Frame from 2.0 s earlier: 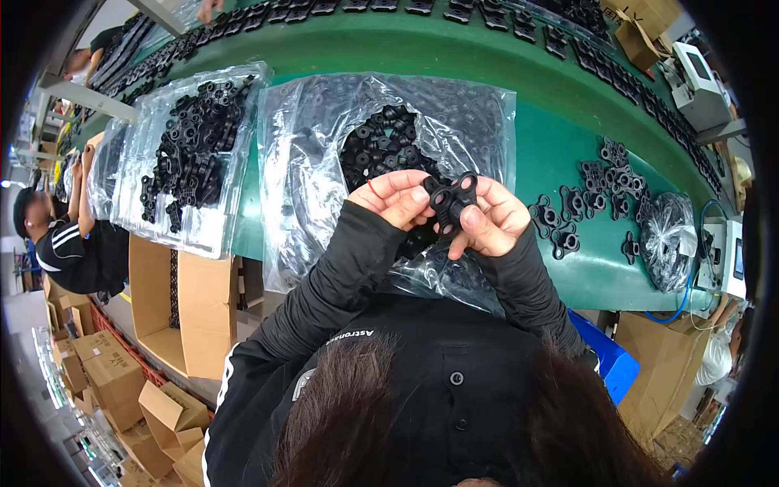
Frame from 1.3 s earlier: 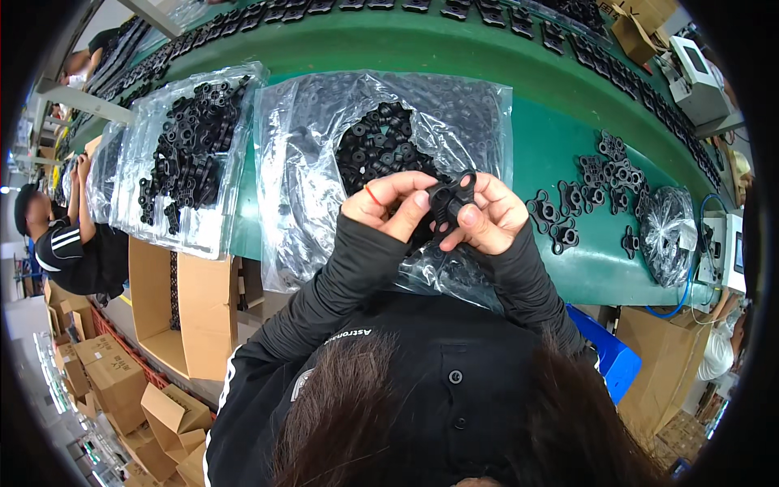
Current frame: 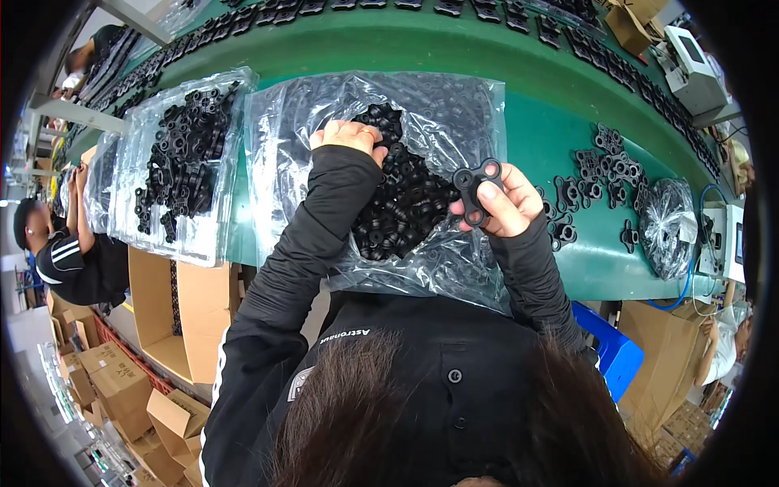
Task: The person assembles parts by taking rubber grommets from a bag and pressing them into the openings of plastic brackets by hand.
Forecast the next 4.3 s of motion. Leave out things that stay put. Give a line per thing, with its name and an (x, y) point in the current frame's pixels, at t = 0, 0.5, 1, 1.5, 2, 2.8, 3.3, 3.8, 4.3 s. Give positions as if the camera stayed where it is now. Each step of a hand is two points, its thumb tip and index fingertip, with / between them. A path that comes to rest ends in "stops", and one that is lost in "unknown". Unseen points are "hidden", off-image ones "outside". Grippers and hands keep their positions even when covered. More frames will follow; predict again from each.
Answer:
black plastic bracket: (476, 190) (442, 196) (444, 200) (454, 190) (477, 190) (444, 203) (456, 192) (477, 187) (452, 191)
black rubber grommet: hidden (419, 171) (426, 192) hidden hidden hidden hidden hidden hidden
black rubber grommet: hidden hidden hidden hidden (381, 145) (430, 192) hidden hidden hidden
black rubber grommet: hidden hidden hidden hidden hidden hidden hidden (377, 123) (433, 164)
left hand: (371, 138)/(374, 127) (411, 186)/(417, 165) (420, 205)/(425, 192) (393, 152)/(398, 131) (375, 157)/(383, 134) (426, 207)/(428, 188) (431, 170)/(435, 168) (386, 131)/(380, 117) (424, 182)/(427, 163)
right hand: (480, 191)/(480, 168) (447, 207)/(449, 175) (446, 215)/(450, 183) (450, 203)/(456, 178) (470, 194)/(475, 170) (454, 215)/(453, 189) (449, 210)/(464, 182) (465, 201)/(477, 176) (454, 202)/(456, 166)

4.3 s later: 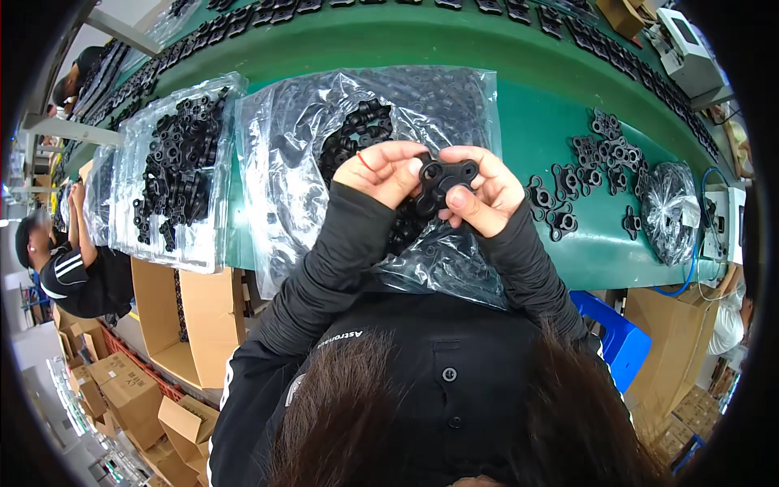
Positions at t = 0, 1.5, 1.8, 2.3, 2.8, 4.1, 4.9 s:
black plastic bracket: (539, 197) (539, 180) (541, 178) (550, 159) (435, 183) (465, 197) (442, 199)
black rubber grommet: hidden hidden hidden (382, 149) (423, 180) hidden hidden
left hand: (416, 177)/(420, 158) (217, 154)/(199, 131) (363, 182)/(370, 156) (377, 162)/(375, 134) (411, 192)/(409, 168) (386, 168)/(389, 148) (419, 205)/(420, 186)
right hand: (447, 197)/(449, 159) (534, 183)/(544, 163) (540, 181)/(551, 162) (562, 145)/(543, 131) (452, 188)/(447, 156) (454, 212)/(462, 178) (454, 210)/(450, 177)

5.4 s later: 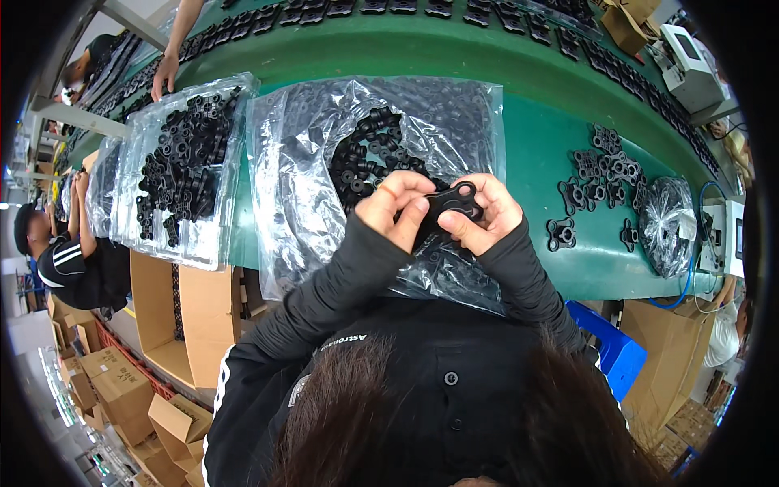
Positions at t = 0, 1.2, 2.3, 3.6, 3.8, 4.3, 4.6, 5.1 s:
black plastic bracket: (450, 205) (445, 201) (442, 207) (453, 209) (444, 206) (191, 232) (202, 242) (202, 242)
black plastic bracket: (560, 234) (560, 234) (560, 234) (560, 234) (560, 234) (560, 232) (548, 215) (567, 199)
left hand: (421, 196)/(425, 190) (405, 187)/(412, 162) (408, 182)/(414, 175) (424, 212)/(429, 198) (409, 209)/(411, 197) (177, 231)/(184, 226) (302, 187)/(298, 153) (389, 188)/(395, 165)
right hand: (442, 222)/(455, 192) (450, 218)/(449, 176) (439, 228)/(451, 199) (452, 224)/(453, 178) (438, 232)/(442, 179) (564, 244)/(571, 217) (552, 224)/(557, 203) (563, 206)/(573, 188)

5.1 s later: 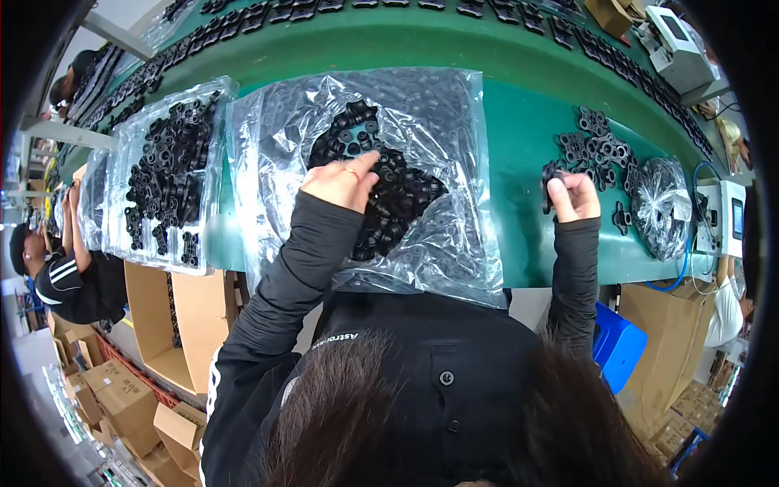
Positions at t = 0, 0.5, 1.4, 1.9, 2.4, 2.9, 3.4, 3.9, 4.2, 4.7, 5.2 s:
black plastic bracket: (554, 183) (427, 182) (426, 193) (455, 180) (436, 174) (426, 191) (427, 195) (424, 199) (428, 192) (447, 186) (456, 197)
black rubber grommet: hidden (380, 167) (406, 190) hidden hidden hidden hidden hidden hidden hidden hidden
black rubber grommet: hidden hidden hidden hidden (381, 150) (408, 189) (412, 193) (404, 196) (406, 189) hidden hidden
left hand: (369, 181)/(374, 157) (368, 169)/(375, 157) (397, 195)/(399, 172) (374, 151)/(372, 137) (377, 167)/(379, 142) (397, 199)/(397, 181) (398, 195)/(401, 186) (399, 212)/(395, 187) (395, 200)/(388, 171) (388, 139)/(388, 125) (361, 126)/(364, 104)
right hand: (550, 190)/(560, 172) (437, 187)/(432, 162) (426, 213)/(431, 181) (451, 188)/(457, 159) (441, 183)/(450, 142) (432, 204)/(432, 166) (438, 203)/(438, 177) (425, 218)/(436, 181) (424, 214)/(437, 179) (449, 200)/(460, 178) (445, 202)/(457, 184)

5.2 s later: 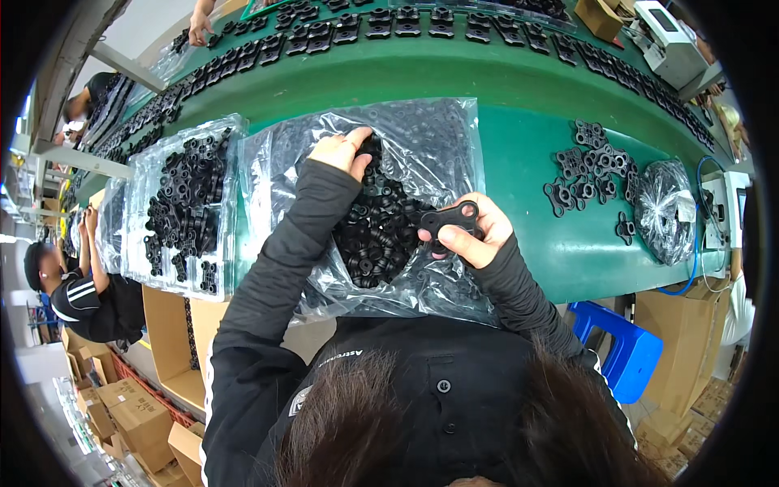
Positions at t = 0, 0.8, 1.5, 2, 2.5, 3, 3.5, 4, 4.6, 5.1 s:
black plastic bracket: (449, 226) (426, 231) (432, 227) (460, 220) (422, 220) (431, 230) (332, 180) hidden hidden hidden
black plastic bracket: (559, 196) (559, 196) (559, 196) (559, 196) (559, 196) (559, 196) hidden hidden (553, 181) (455, 195)
black plastic bracket: hidden (562, 164) (562, 164) (562, 164) (562, 164) (562, 164) (545, 151) (533, 142) (511, 135) (511, 135)
black rubber grommet: hidden hidden hidden hidden (398, 203) (411, 228) hidden hidden hidden hidden
left hand: (362, 161)/(363, 139) (401, 235)/(400, 220) (400, 212)/(403, 207) (353, 181)/(359, 167) (389, 218)/(394, 203) (406, 239)/(415, 223) (305, 181)/(306, 168) (336, 189)/(322, 138) (366, 231)/(376, 219) (365, 200)/(367, 180)
right hand: (440, 232)/(452, 213) (434, 243)/(431, 217) (432, 248)/(438, 218) (456, 228)/(455, 197) (430, 233)/(427, 189) (433, 254)/(430, 208) (476, 194)/(492, 149) (518, 197)/(532, 166) (556, 186)/(561, 178) (469, 200)/(467, 172)

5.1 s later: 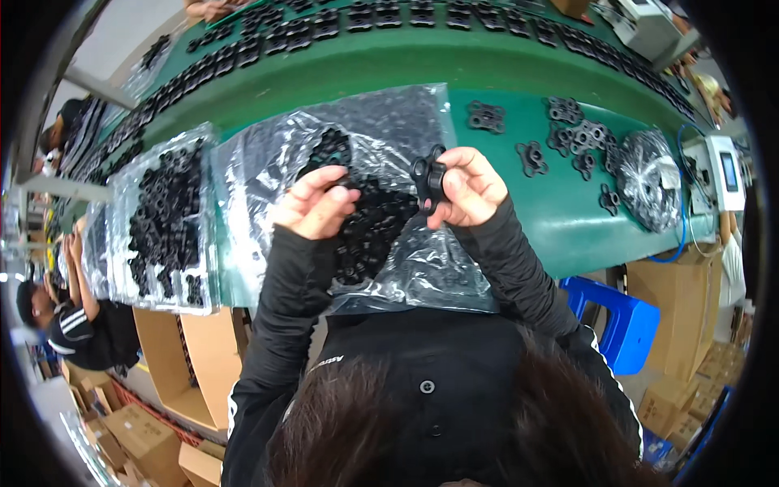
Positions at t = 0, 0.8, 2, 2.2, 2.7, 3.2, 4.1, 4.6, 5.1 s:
black plastic bracket: (430, 180) (368, 211) (403, 200) (392, 198) (387, 208) (387, 209) (395, 192) (387, 215) (375, 211)
black rubber grommet: (344, 183) (372, 204) hidden hidden hidden hidden hidden hidden hidden
black rubber grommet: hidden hidden (354, 183) (360, 185) (385, 205) (382, 209) hidden hidden hidden
black rubber grommet: hidden hidden hidden hidden hidden hidden (358, 181) (387, 207) (372, 207)
left hand: (340, 195)/(340, 175) (369, 222)/(368, 199) (356, 191)/(354, 178) (350, 196)/(351, 175) (376, 218)/(374, 199) (379, 217)/(370, 197) (348, 193)/(352, 176) (374, 215)/(378, 198) (365, 215)/(362, 196)
right hand: (445, 184)/(440, 157) (404, 214)/(394, 184) (429, 193)/(431, 164) (423, 200)/(418, 163) (411, 212)/(404, 184) (403, 223)/(409, 191) (412, 205)/(409, 176) (411, 222)/(402, 198) (394, 229)/(397, 200)

